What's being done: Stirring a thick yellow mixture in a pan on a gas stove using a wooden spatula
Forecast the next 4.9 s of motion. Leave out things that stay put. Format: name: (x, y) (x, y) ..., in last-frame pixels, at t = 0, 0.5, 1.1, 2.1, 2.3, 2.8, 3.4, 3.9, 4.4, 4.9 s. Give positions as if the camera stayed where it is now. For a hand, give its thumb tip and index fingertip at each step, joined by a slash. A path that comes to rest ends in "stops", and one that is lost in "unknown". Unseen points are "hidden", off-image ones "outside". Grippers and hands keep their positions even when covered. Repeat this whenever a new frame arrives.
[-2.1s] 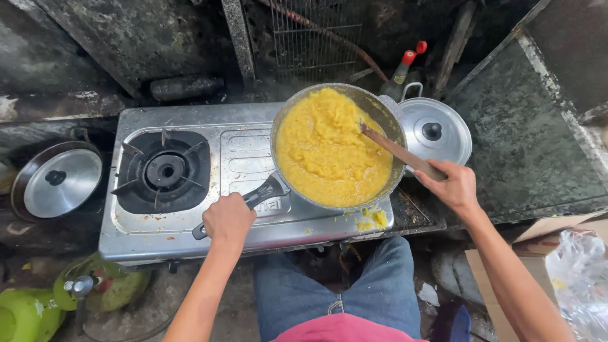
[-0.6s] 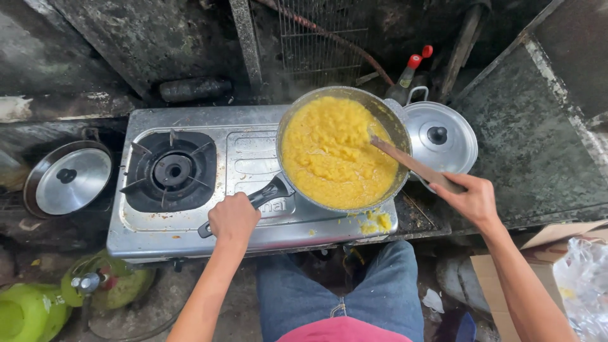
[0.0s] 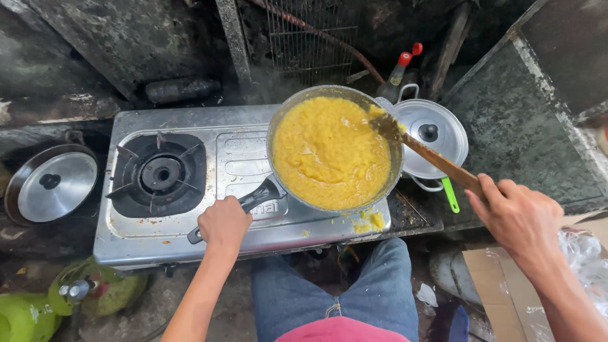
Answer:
wooden spatula: (427, 154) (384, 150) (415, 162) (380, 174) (412, 171) (385, 156) (412, 167) (393, 165) (360, 188) (433, 156)
right hand: (470, 187)/(486, 180) (411, 171)/(417, 158) (463, 193)/(477, 181) (422, 211)/(428, 199) (456, 209)/(466, 195) (412, 180)/(421, 171) (452, 204)/(467, 189) (412, 195)/(422, 185) (398, 223)/(405, 210) (468, 176)/(482, 156)

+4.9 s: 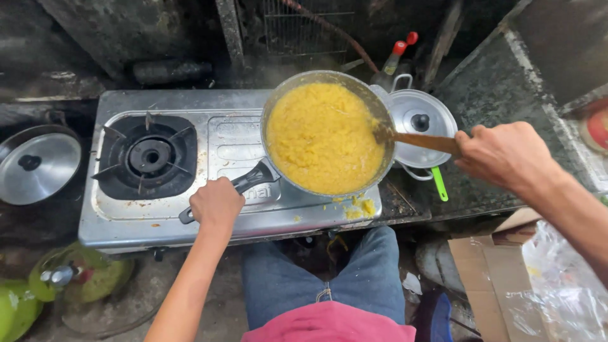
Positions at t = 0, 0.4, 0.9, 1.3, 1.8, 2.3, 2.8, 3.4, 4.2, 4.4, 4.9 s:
wooden spatula: (426, 142) (396, 188) (350, 166) (393, 167) (414, 169) (363, 190) (349, 171) (406, 195) (335, 174) (354, 183) (427, 187)
right hand: (458, 162)/(472, 142) (427, 209)/(426, 186) (378, 218)/(376, 215) (436, 213)/(437, 199) (457, 190)/(455, 166) (385, 217)/(384, 189) (390, 217)/(383, 209) (448, 225)/(448, 200) (368, 226)/(361, 222) (387, 227)/(379, 227) (473, 213)/(475, 190)

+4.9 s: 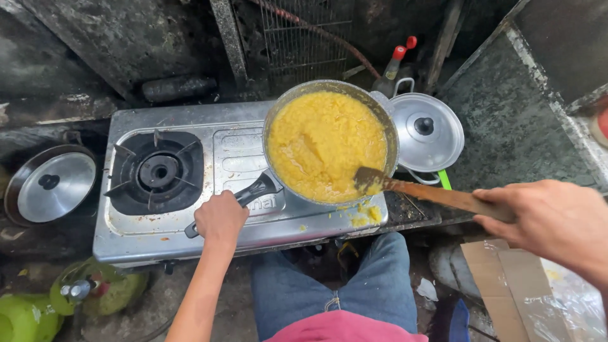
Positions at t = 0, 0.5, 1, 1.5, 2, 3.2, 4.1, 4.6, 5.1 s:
wooden spatula: (429, 194) (356, 175) (399, 197) (360, 172) (395, 186) (399, 196) (383, 205) (388, 183) (340, 180)
right hand: (477, 219)/(479, 195) (369, 198)/(381, 174) (429, 229)/(425, 201) (374, 201)/(385, 194) (432, 228)/(429, 201) (426, 233)/(429, 207) (401, 231)/(408, 195) (417, 216)/(420, 177) (353, 205)/(357, 189)

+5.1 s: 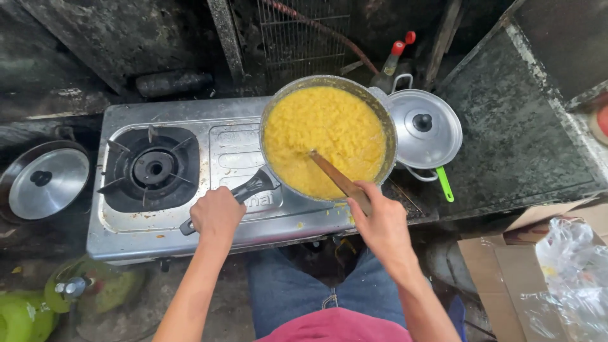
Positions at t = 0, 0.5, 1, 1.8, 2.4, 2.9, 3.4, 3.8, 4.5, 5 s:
wooden spatula: (337, 177) (398, 216) (376, 165) (387, 146) (402, 174) (378, 148) (400, 177) (398, 158) (379, 184) (418, 162)
right hand: (350, 203)/(354, 186) (435, 262)/(442, 229) (394, 193)/(397, 174) (413, 173)/(420, 141) (456, 213)/(463, 176) (399, 172)/(415, 130) (438, 212)/(468, 165) (421, 186)/(437, 149) (403, 212)/(421, 177) (447, 192)/(472, 150)

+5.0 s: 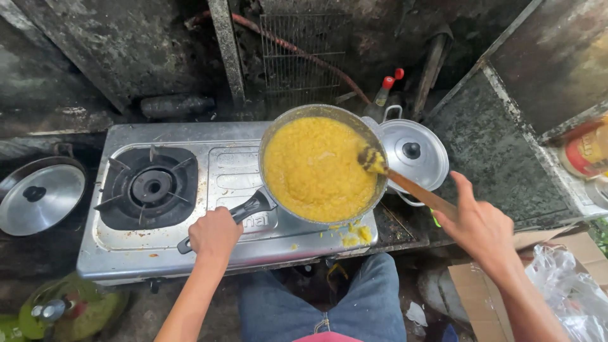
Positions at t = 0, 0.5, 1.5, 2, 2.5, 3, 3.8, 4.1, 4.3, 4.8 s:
wooden spatula: (409, 185) (365, 182) (368, 187) (371, 202) (404, 170) (391, 214) (344, 203) (354, 211) (377, 231) (332, 223)
right hand: (436, 214)/(458, 175) (388, 203)/(397, 172) (382, 211)/(396, 185) (401, 236)/(415, 209) (440, 190)/(443, 174) (425, 238)/(417, 200) (372, 239)/(383, 250) (390, 265)/(393, 240) (422, 277)/(421, 250) (371, 265)/(365, 239)

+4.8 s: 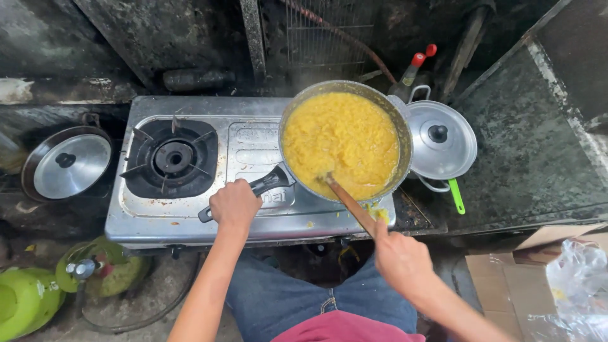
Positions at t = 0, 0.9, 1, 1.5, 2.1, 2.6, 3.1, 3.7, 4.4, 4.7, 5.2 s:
wooden spatula: (350, 203) (375, 201) (387, 218) (336, 188) (365, 195) (363, 196) (350, 172) (417, 184) (396, 151) (405, 168) (444, 157)
right hand: (388, 248)/(383, 221) (407, 260)/(406, 233) (429, 274)/(423, 235) (347, 222)/(350, 202) (392, 251)/(392, 231) (371, 229)/(371, 207) (365, 218)/(365, 203) (454, 256)/(451, 227) (414, 176)/(427, 165) (442, 196)/(448, 185) (498, 184)/(521, 189)

